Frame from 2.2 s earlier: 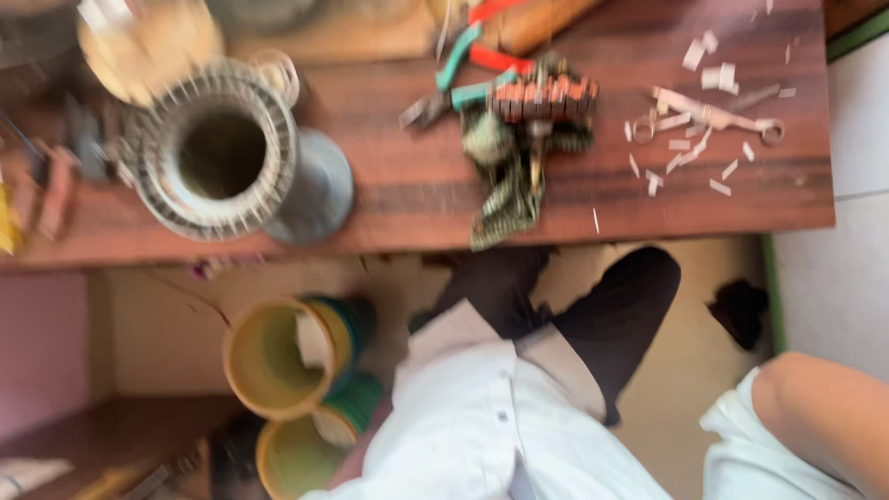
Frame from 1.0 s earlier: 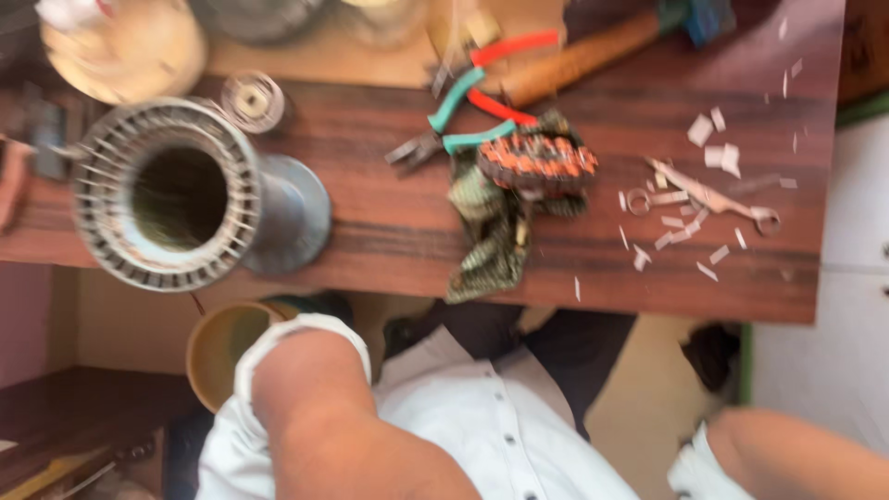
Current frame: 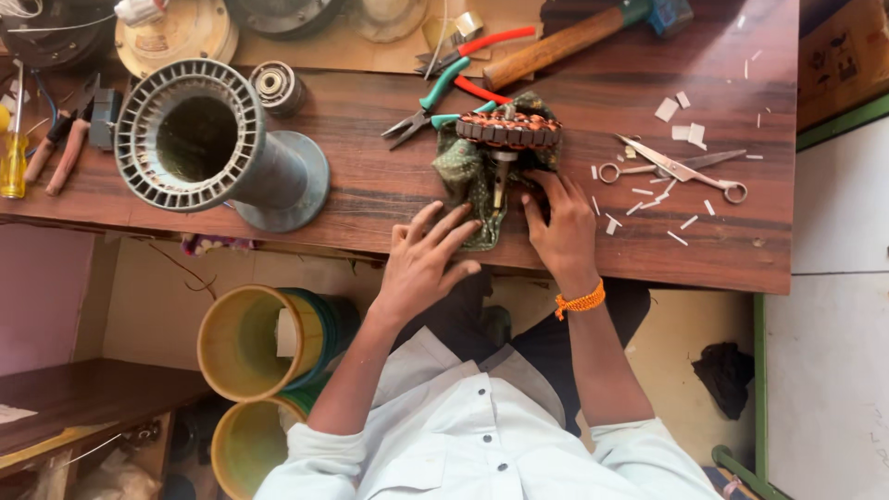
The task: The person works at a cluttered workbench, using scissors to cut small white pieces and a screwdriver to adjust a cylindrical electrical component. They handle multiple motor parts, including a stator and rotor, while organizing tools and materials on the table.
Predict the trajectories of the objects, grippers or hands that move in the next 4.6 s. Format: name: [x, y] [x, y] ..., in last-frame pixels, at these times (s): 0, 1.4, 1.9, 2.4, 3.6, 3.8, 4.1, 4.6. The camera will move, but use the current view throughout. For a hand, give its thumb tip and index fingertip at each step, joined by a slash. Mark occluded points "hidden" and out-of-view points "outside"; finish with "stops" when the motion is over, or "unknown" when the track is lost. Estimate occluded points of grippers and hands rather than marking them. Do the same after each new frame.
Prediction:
small white paper piece: [667, 108] [672, 118] [680, 122] [770, 124] hidden hidden hidden [532, 305]
left hand: [475, 269]/[469, 225] [478, 260]/[475, 220] [317, 269]/[338, 249] outside [615, 274]/[658, 275] [642, 285]/[687, 327] [608, 372]/[638, 360] [533, 317]/[537, 298]
right hand: [532, 198]/[536, 178] [683, 134]/[693, 102] [683, 138]/[700, 101] [756, 133]/[776, 128] unknown

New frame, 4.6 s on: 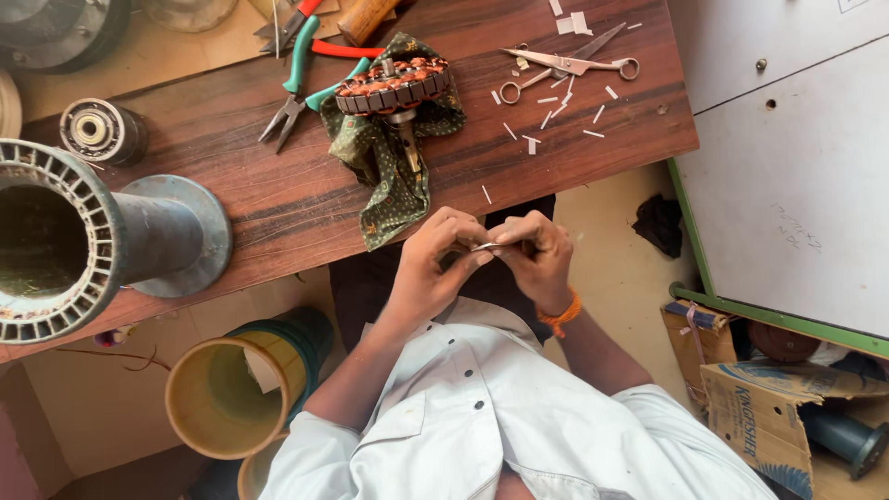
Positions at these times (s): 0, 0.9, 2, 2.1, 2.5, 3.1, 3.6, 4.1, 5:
metal scissors: [571, 65] [572, 53] [403, 215] [404, 228] [437, 245] [638, 114] [634, 127] [648, 135] [536, 198]
small white paper piece: [485, 246] hidden hidden hidden hidden hidden hidden hidden [529, 159]
left hand: [491, 257]/[487, 238] [426, 256]/[430, 252] [349, 155]/[354, 150] [343, 172]/[352, 169] [396, 203]/[409, 202] [325, 208]/[331, 203] [337, 234]/[346, 234] [434, 250]/[449, 248] [525, 150]/[523, 149]
right hand: [490, 243]/[505, 242] [619, 69]/[600, 45] [452, 231]/[450, 220] [446, 249]/[440, 234] [459, 273]/[442, 252] [601, 95]/[609, 105] [618, 118]/[625, 114] [605, 108]/[613, 115] [519, 286]/[496, 237]

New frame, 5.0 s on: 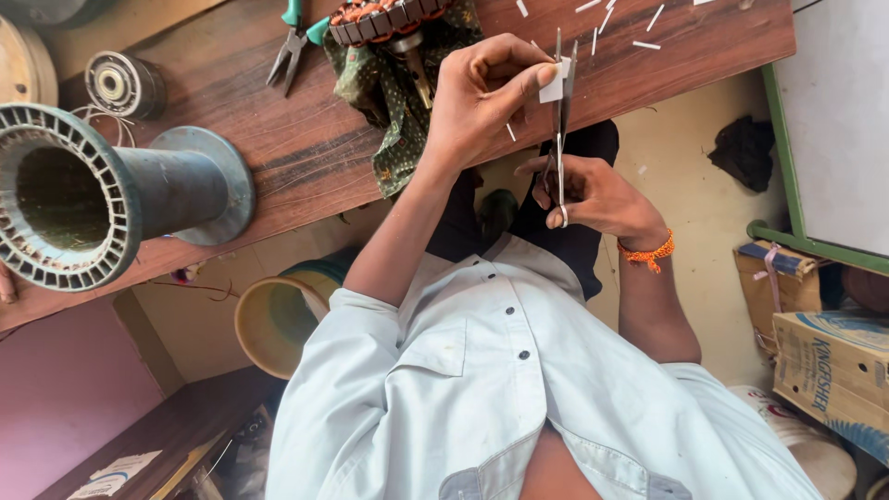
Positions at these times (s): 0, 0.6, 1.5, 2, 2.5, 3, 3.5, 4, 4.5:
metal scissors: [561, 128] [571, 146] [619, 125] [608, 133] [654, 110] [558, 152] [549, 156] [554, 156] [643, 135]
small white paper piece: [553, 81] [536, 79] [542, 157] [550, 153] [544, 119] [538, 106] [538, 107] [542, 107] [536, 86]
left hand: [547, 70]/[547, 68] [532, 65]/[535, 63] [537, 156]/[542, 149] [526, 167]/[551, 145] [538, 128]/[550, 106] [529, 97]/[535, 90] [529, 97]/[533, 79] [534, 93]/[538, 82] [518, 89]/[523, 81]
right hand: [542, 227]/[521, 173] [566, 217]/[548, 202] [550, 164]/[554, 147] [537, 147]/[558, 128] [548, 128]/[571, 111] [545, 254]/[522, 199] [537, 256]/[514, 200] [541, 254]/[523, 204] [575, 220]/[562, 181]

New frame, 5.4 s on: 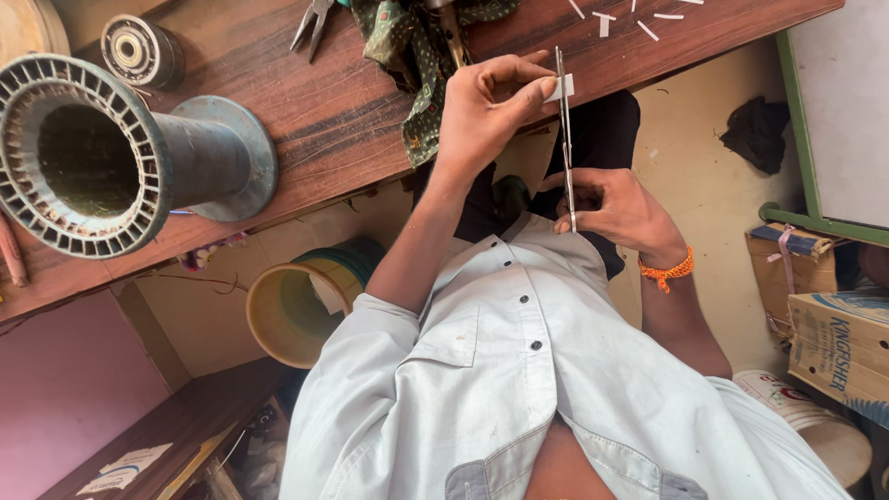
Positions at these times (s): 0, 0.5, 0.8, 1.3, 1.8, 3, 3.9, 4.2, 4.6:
metal scissors: [567, 136] [561, 139] [669, 76] outside outside stops
small white paper piece: [560, 87] [543, 88] [515, 67] [492, 101] [498, 130] [513, 109] [556, 85] [531, 101] [536, 118]
left hand: [548, 86]/[553, 79] [541, 81]/[544, 78] [510, 74]/[504, 44] [480, 102]/[483, 95] [486, 131]/[490, 123] [496, 120]/[503, 97] [551, 97]/[548, 79] [522, 109]/[520, 93] [528, 121]/[529, 119]
right hand: [557, 224]/[545, 188] [558, 222]/[547, 205] [640, 171]/[653, 103] [716, 30]/outside [503, 132]/[507, 116] [518, 106]/[520, 94] [566, 78]/[577, 52] [536, 96]/[542, 89] [538, 125]/[548, 117]

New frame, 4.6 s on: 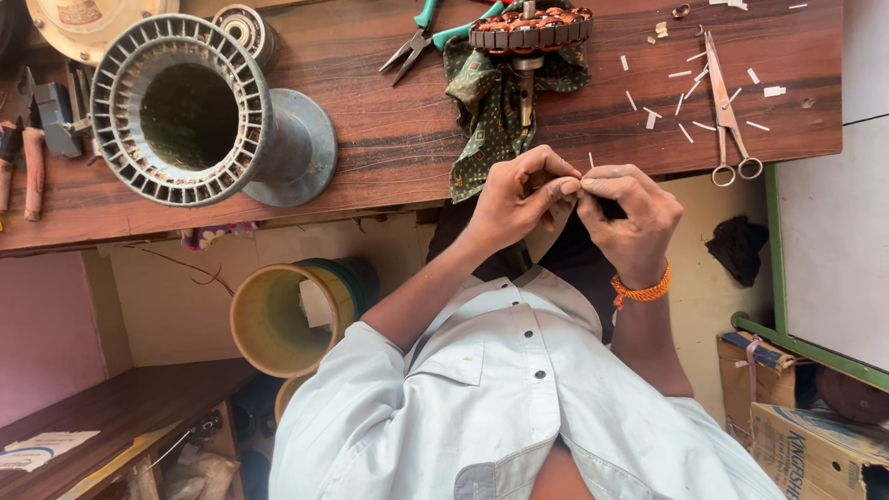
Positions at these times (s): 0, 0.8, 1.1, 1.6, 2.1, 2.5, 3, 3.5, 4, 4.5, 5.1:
copper-wound stator with shaft: [529, 33] [529, 33] [529, 33] [529, 33] [529, 33] [529, 33] [529, 33] [529, 33] [529, 33] [554, 15] [541, 28]
small white paper piece: [579, 182] [571, 200] [571, 190] [566, 188] [617, 217] [663, 224] [737, 236] [711, 205] [690, 179] [629, 177] [626, 198]
left hand: [572, 183]/[572, 182] [566, 203]/[555, 201] [568, 195]/[562, 191] [557, 192]/[555, 181] [615, 230]/[619, 209] [617, 246]/[637, 235] outside [755, 460]/outside [642, 418]/outside [542, 60]/outside [538, 58]/outside
right hand: [579, 188]/[592, 183] [572, 198]/[580, 186] [580, 180]/[582, 179] [565, 189]/[575, 177] [623, 209]/[621, 211] [640, 239]/[626, 232] [751, 241]/[747, 232] [767, 187]/[779, 183] [700, 183]/[703, 178] [641, 176]/[643, 169] [636, 196]/[642, 189]

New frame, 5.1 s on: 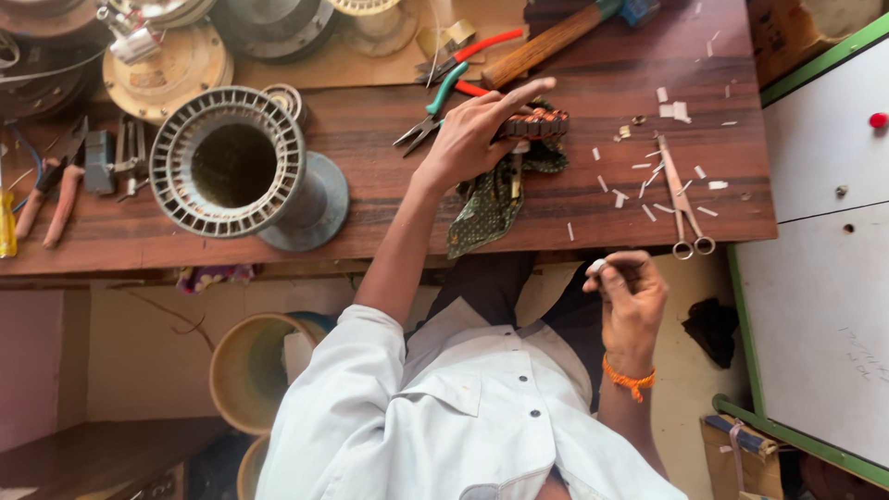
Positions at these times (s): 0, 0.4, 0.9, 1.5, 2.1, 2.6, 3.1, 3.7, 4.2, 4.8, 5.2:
copper-wound stator with shaft: [525, 126] [524, 146] [507, 152] [512, 152] [505, 145] [500, 161] [508, 172] [507, 166] [507, 170] [505, 167] [514, 164]
green dotted cloth: [488, 199] [491, 223] stops
small white paper piece: [597, 267] [576, 201] [519, 178] [516, 171] [510, 160] [491, 181] [499, 184] [503, 179] [504, 181] [514, 179] [520, 179]
left hand: [522, 148]/[539, 73] [518, 164]/[515, 80] [505, 169]/[510, 106] [516, 157]/[537, 115] [490, 150]/[497, 126] [484, 157]/[490, 144] [494, 169]/[487, 168] [490, 146]/[496, 107] [509, 165]/[516, 135] [510, 181]/[522, 115] [514, 164]/[531, 127]
right hand: [606, 265]/[610, 259] [582, 198]/[587, 196] [521, 176]/[529, 179] [520, 167]/[530, 169] [511, 158]/[521, 156] [495, 178]/[506, 180] [502, 182]/[514, 184] [509, 176]/[518, 178] [507, 177]/[518, 180] [517, 176]/[528, 177] [520, 178]/[531, 180]

